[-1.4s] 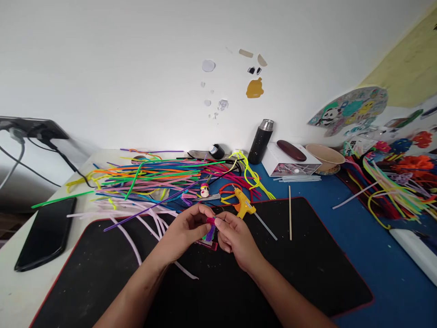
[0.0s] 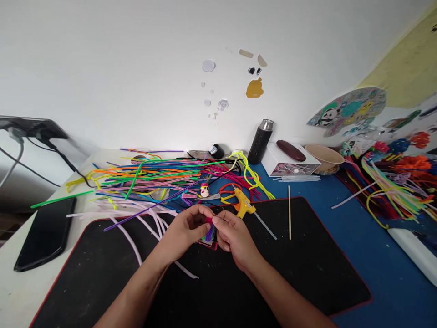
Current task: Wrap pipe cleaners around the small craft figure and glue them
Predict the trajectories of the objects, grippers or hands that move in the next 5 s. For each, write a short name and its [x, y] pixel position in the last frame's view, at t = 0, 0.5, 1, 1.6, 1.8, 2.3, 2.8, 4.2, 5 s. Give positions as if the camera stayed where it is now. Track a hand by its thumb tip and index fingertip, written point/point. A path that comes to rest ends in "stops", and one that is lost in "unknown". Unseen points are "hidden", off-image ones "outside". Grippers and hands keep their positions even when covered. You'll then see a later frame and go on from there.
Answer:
left hand: [216, 228]/[212, 219] [215, 226]/[212, 217] [215, 228]/[212, 219] [214, 221]/[210, 217] stops

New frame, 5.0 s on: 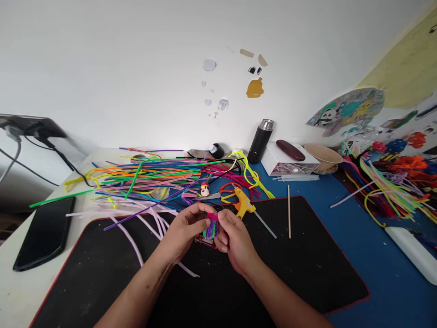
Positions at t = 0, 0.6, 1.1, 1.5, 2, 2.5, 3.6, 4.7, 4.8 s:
right hand: [219, 209]/[221, 225] [211, 216]/[212, 220] [211, 216]/[213, 219] [211, 216]/[213, 220] [214, 214]/[213, 218] [215, 214]/[213, 221] [212, 217]/[210, 223] stops

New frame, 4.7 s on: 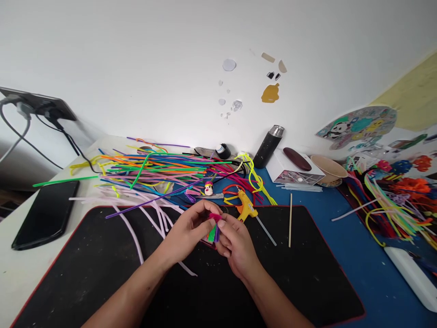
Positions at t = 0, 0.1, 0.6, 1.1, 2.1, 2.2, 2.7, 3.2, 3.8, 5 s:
small pink, green and purple craft figure: [214, 228] [215, 227] [218, 222] [220, 222] [219, 218] [220, 218] [220, 220] [219, 216] stops
left hand: [220, 218]/[217, 218] [220, 219]/[221, 217] [221, 222]/[221, 210] [216, 215]/[221, 208] [221, 226]/[225, 212] [221, 226]/[225, 211] [222, 227]/[227, 213] [224, 224]/[223, 207] [219, 217]/[220, 204] [220, 215]/[216, 204]
right hand: [218, 217]/[213, 225] [218, 216]/[212, 223] [223, 214]/[219, 220] [226, 213]/[222, 220] [228, 212]/[224, 221] [230, 210]/[226, 223] [231, 211]/[228, 222] [234, 210]/[228, 224] [231, 212]/[218, 212] [229, 217]/[227, 215]

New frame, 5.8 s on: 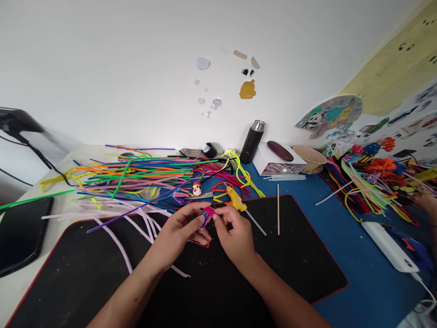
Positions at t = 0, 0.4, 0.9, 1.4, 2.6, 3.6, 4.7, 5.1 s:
left hand: [208, 215]/[210, 207] [209, 215]/[211, 206] [210, 216]/[211, 208] [209, 216]/[211, 207] [210, 217]/[211, 209] [205, 215]/[209, 206] [204, 215]/[208, 206] [206, 211]/[203, 195]

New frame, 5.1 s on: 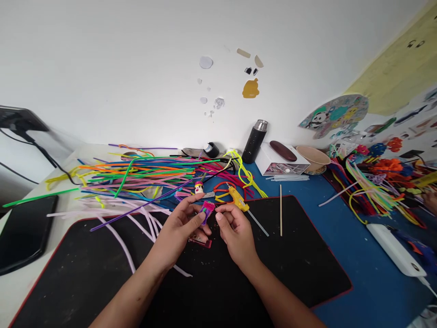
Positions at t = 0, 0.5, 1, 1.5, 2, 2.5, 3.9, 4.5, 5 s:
small pink, green and purple craft figure: [206, 212] [207, 213] [209, 213] [206, 210] [199, 205] [198, 204] [196, 203] [197, 205] [200, 210]
long magenta pipe cleaner: hidden hidden hidden hidden hidden hidden [215, 171] [238, 178] [231, 204]
left hand: [209, 211]/[206, 195] [216, 220]/[205, 205] [214, 216]/[208, 209] [209, 214]/[203, 205] [206, 209]/[202, 196] [206, 209]/[198, 199] [205, 205]/[199, 199] [206, 208]/[198, 202] [206, 212]/[204, 203]
right hand: [218, 212]/[216, 214] [216, 209]/[214, 215] [217, 208]/[216, 215] [218, 207]/[214, 212] [248, 199]/[243, 206] [248, 188]/[244, 194] [231, 173]/[230, 176] [267, 189]/[266, 191] [247, 222]/[251, 227]

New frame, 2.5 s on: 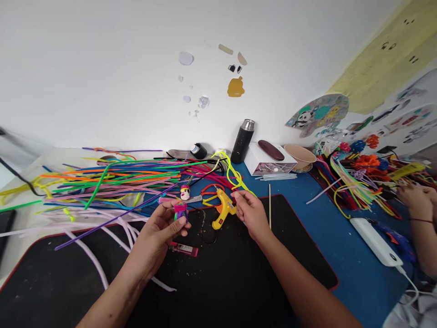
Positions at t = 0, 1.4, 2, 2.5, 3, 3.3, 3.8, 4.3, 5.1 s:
small pink, green and purple craft figure: [180, 211] [178, 211] [179, 213] [182, 218] [173, 212] [180, 216] [196, 230] [195, 232] [184, 215]
long magenta pipe cleaner: hidden [202, 173] [226, 180] [217, 208] [207, 237] [198, 267] [195, 278] [188, 285] [217, 272]
left hand: [188, 217]/[181, 206] [187, 213]/[182, 206] [188, 216]/[181, 209] [187, 222]/[186, 210] [178, 216]/[176, 205] [183, 224]/[186, 210] [200, 242]/[202, 226] [198, 242]/[201, 226] [192, 222]/[188, 205]
right hand: [235, 191]/[231, 197] [219, 175]/[218, 177] [255, 190]/[254, 192] [234, 227]/[238, 231] [220, 256]/[224, 260] [212, 240]/[211, 243] [198, 211]/[198, 216] [200, 209]/[204, 221] [207, 216]/[211, 231]

